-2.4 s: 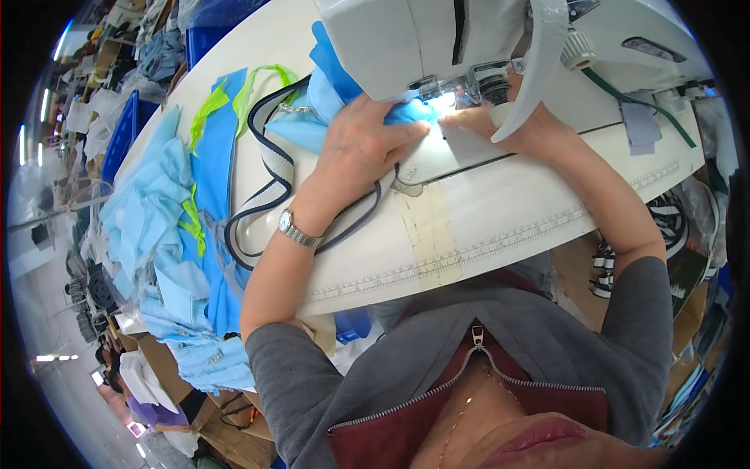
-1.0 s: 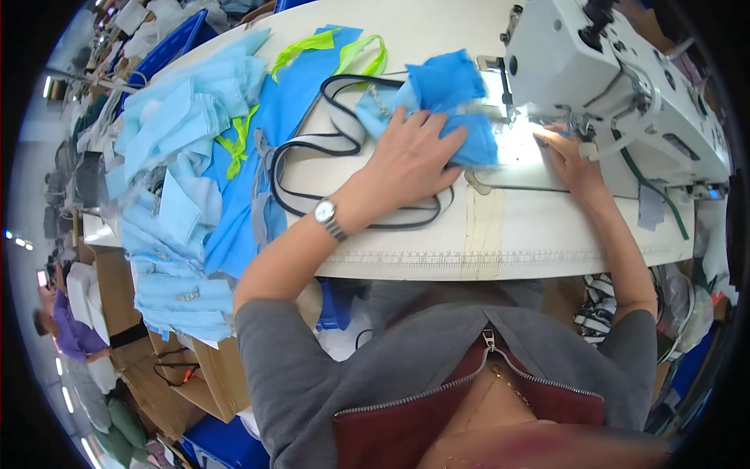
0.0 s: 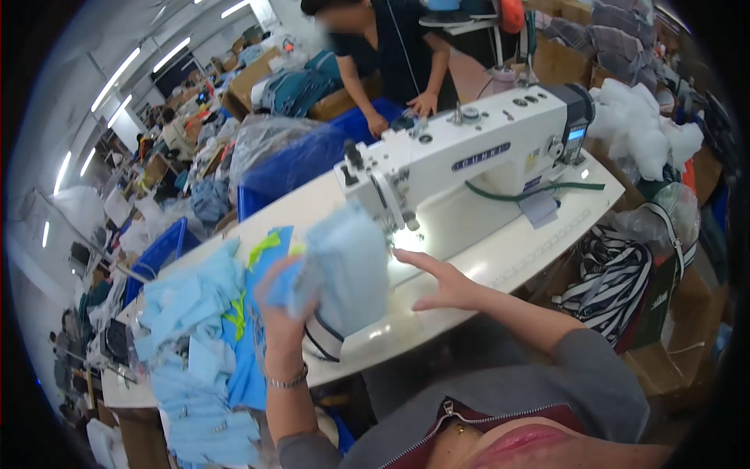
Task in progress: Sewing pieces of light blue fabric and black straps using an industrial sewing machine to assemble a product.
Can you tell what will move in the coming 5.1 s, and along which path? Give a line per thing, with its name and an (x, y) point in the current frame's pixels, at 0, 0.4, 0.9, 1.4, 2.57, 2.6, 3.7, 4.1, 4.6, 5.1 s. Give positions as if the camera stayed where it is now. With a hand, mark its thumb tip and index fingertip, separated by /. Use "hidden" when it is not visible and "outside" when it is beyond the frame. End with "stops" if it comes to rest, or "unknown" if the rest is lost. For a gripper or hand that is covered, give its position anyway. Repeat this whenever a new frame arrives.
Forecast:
light blue fabric piece with striped strap: (342, 270) (380, 280) (355, 304) (489, 301) (441, 304) (440, 305) (410, 286) (430, 298) stops
left hand: (316, 292)/(305, 259) (342, 284)/(306, 261) (318, 307)/(318, 294) (415, 365)/(430, 358) (425, 283)/(415, 275) (424, 282)/(415, 275) (374, 294)/(378, 268) (402, 304)/(411, 283) (402, 294)/(410, 283) (393, 297)/(408, 280)
right hand: (410, 308)/(398, 253) (393, 321)/(383, 304) (396, 326)/(396, 328) (572, 196)/(557, 188) (443, 275)/(436, 254) (443, 275)/(435, 255) (413, 254)/(416, 249) (426, 258)/(426, 247) (438, 284)/(423, 274) (446, 268)/(426, 268)

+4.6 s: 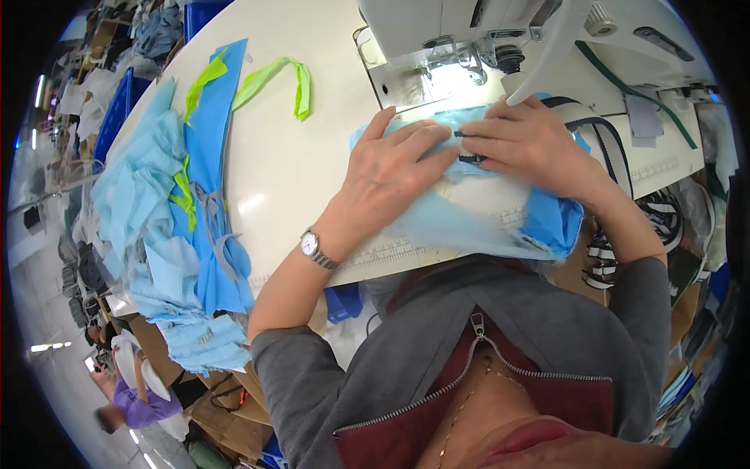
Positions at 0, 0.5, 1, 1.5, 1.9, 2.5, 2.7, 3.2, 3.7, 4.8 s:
light blue fabric piece with striped strap: (469, 188) (469, 180) (460, 183) (455, 191) (461, 191) (460, 189) (456, 189) (453, 195) (459, 198) (464, 194)
left hand: (432, 166)/(449, 152) (415, 164)/(446, 146) (407, 152)/(442, 117) (409, 136)/(439, 106) (407, 132)/(436, 103) (402, 130)/(433, 101) (401, 133)/(434, 100) (409, 115)/(439, 102) (441, 105)/(434, 98) (424, 141)/(437, 126)
right hand: (489, 160)/(472, 141) (510, 144)/(479, 132) (501, 123)/(466, 114) (498, 114)/(468, 105) (501, 112)/(475, 104) (500, 107)/(469, 98) (500, 106)/(465, 99) (482, 126)/(458, 104) (473, 104)/(455, 84) (479, 126)/(461, 111)

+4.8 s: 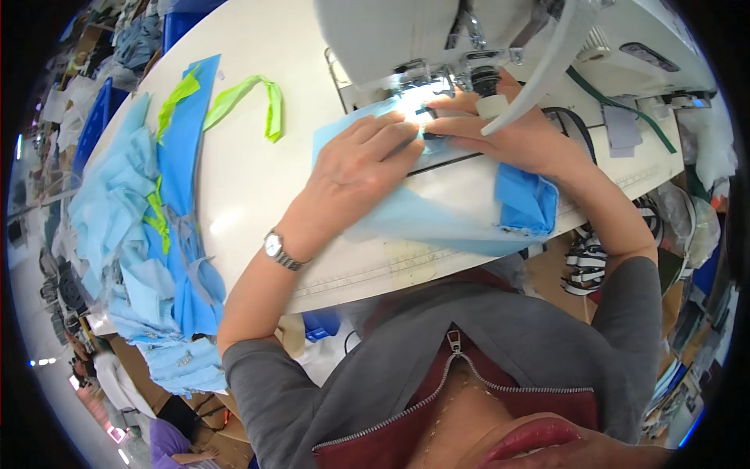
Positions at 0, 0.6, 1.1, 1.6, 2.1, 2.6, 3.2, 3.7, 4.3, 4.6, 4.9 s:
light blue fabric piece with striped strap: (439, 213) (433, 218) (430, 221) (430, 213) (430, 203) (429, 194) (435, 196) (435, 191) (441, 178) (449, 181) (480, 170)
left hand: (397, 161)/(411, 145) (395, 164)/(409, 150) (397, 162)/(411, 149) (393, 152)/(409, 140) (391, 140)/(404, 130) (385, 131)/(400, 120) (381, 135)/(401, 124) (377, 127)/(399, 117) (374, 113)/(387, 100) (406, 175)/(409, 130) (456, 224)/(460, 187)
right hand: (455, 143)/(436, 128) (449, 139)/(431, 126) (455, 133)/(432, 123) (446, 120)/(438, 112) (452, 110)/(460, 108) (463, 103)/(471, 101) (476, 120)/(431, 115) (465, 116)/(442, 105) (478, 90)/(488, 89) (518, 106)/(500, 90) (548, 213)/(553, 172)

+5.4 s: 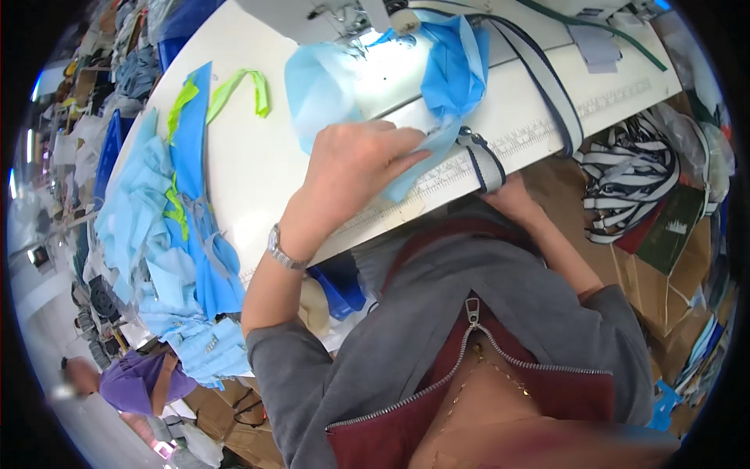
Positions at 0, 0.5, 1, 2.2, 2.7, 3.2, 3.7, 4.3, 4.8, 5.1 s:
light blue fabric piece with striped strap: (436, 117) (420, 103) (404, 128) (425, 128) (392, 92) (375, 92) (373, 85) (363, 91) (367, 88) (354, 76)
left hand: (416, 158)/(413, 144) (404, 147)/(399, 135) (361, 171)/(384, 136) (402, 160)/(410, 141) (394, 135)/(384, 96) (391, 126)/(404, 97) (390, 112)/(394, 98) (393, 126)/(397, 107) (401, 126)/(397, 100) (394, 110)/(392, 82)
right hand: (479, 195)/(487, 161) (580, 57)/(555, 21) (462, 121)/(457, 103) (471, 140)/(484, 123) (414, 85)/(442, 49) (451, 115)/(421, 91) (455, 80)/(415, 72) (436, 98)/(420, 85) (440, 100)/(411, 95) (439, 79)/(411, 75)

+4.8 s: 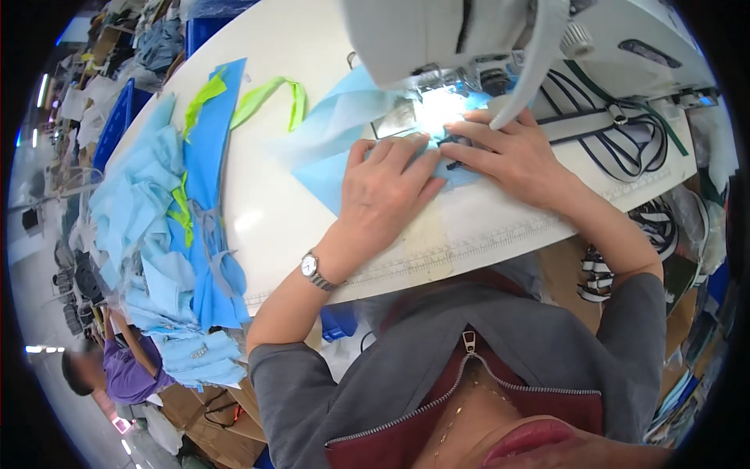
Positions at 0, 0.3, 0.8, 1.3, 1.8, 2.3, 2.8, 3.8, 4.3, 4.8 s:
light blue fabric piece with striped strap: (404, 135) (393, 118) (385, 118) (383, 116) (397, 119) (402, 127) (397, 116) (357, 98) (352, 97) (332, 80)
left hand: (433, 182)/(435, 156) (429, 164)/(433, 135) (427, 157)/(427, 131) (421, 151)/(422, 128) (425, 157)/(432, 140) (419, 158)/(425, 143) (416, 145)/(425, 130) (406, 129)/(410, 118) (400, 139)/(416, 126) (394, 121)/(409, 109)
right hand: (476, 161)/(449, 151) (478, 137)/(451, 128) (480, 135)/(460, 125) (478, 131)/(450, 122) (477, 134)/(449, 127) (471, 134)/(443, 126) (466, 120)/(440, 116) (466, 103)/(475, 107) (477, 122)/(443, 116) (474, 96)/(477, 96)

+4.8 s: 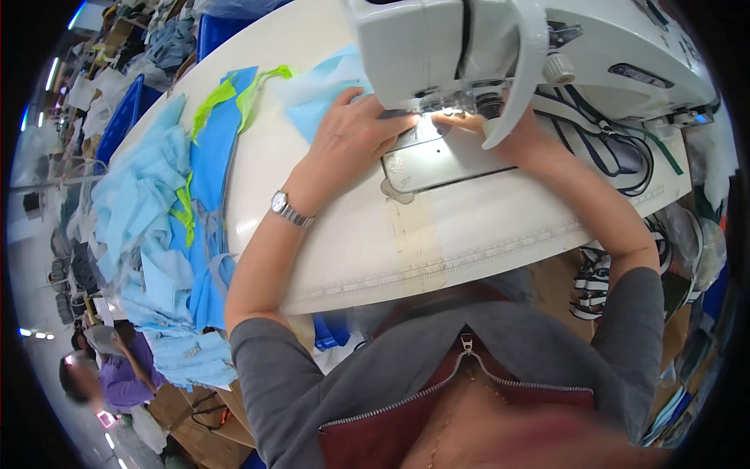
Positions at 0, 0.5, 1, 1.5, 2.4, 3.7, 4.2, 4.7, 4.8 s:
light blue fabric piece with striped strap: (340, 94) (364, 80) (386, 146) (412, 193) (435, 223) stops
left hand: (395, 136)/(410, 125) (371, 93)/(384, 81) (377, 181)/(371, 168) (373, 178)/(362, 154) (413, 197)/(420, 156) (418, 169)/(421, 141) (415, 174)/(421, 148) (403, 173)/(425, 158) (398, 173)/(422, 159)
right hand: (472, 115)/(475, 115) (522, 117)/(515, 103) (508, 99)/(503, 85) (493, 217)/(519, 200) (472, 167)/(440, 161) (476, 149)/(451, 141) (471, 153)/(444, 143) (475, 157)/(444, 150) (473, 161)/(442, 153)

